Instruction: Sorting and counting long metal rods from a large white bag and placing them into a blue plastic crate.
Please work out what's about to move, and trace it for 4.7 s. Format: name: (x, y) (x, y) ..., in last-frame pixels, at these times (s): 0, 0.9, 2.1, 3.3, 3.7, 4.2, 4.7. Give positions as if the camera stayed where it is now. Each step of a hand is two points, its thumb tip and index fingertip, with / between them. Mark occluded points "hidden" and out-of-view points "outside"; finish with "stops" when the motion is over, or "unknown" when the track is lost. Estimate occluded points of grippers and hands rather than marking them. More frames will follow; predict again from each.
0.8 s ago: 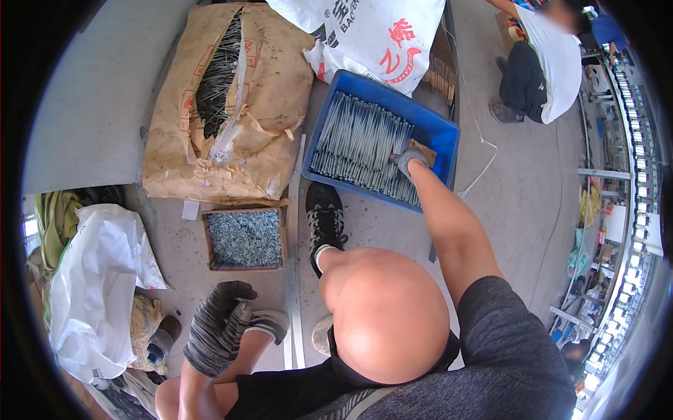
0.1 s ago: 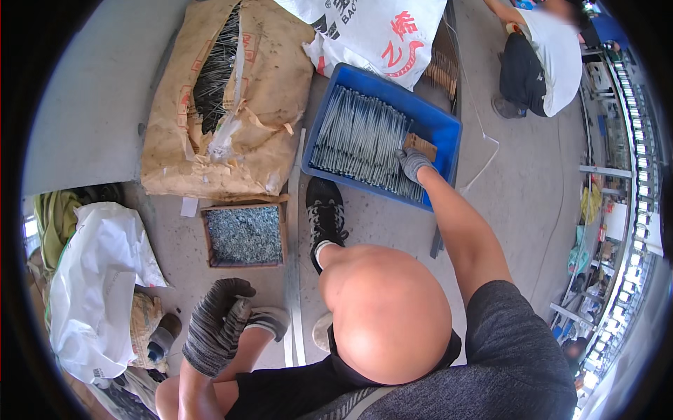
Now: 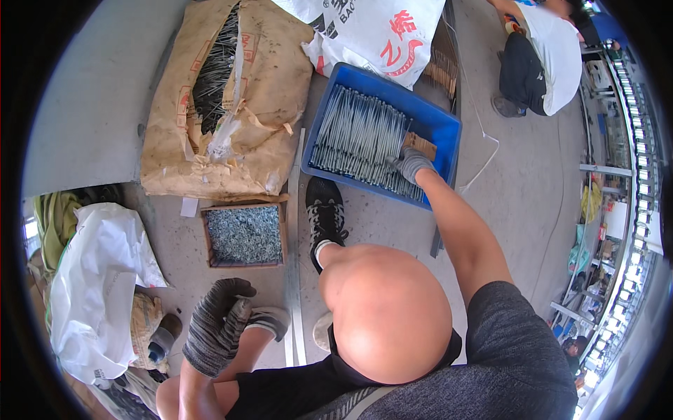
left hand: (244, 300)/(247, 291) (247, 303)/(249, 294) (252, 303)/(251, 292) (253, 298)/(254, 291) (254, 294)/(255, 288) (257, 291)/(259, 285) (255, 298)/(257, 288)
right hand: (389, 160)/(404, 152) (388, 143)/(404, 139) (387, 136)/(398, 131) (395, 119)/(412, 125) (391, 121)/(410, 124) (403, 117)/(415, 119) (403, 122)/(405, 127)

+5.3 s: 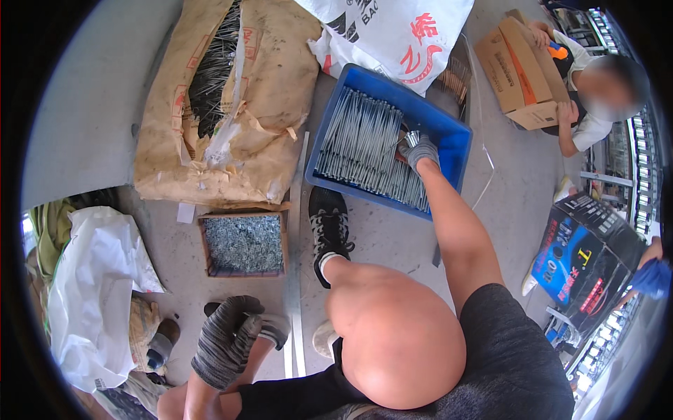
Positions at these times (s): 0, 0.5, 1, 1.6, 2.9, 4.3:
bunch of long metal rods: (416, 153) (457, 212) (407, 157) (397, 159) (412, 149) (363, 128)
right hand: (400, 148)/(415, 137) (428, 209)/(438, 208) (397, 128)/(400, 138) (385, 134)/(386, 139) (402, 124)/(409, 125) (364, 112)/(378, 109)

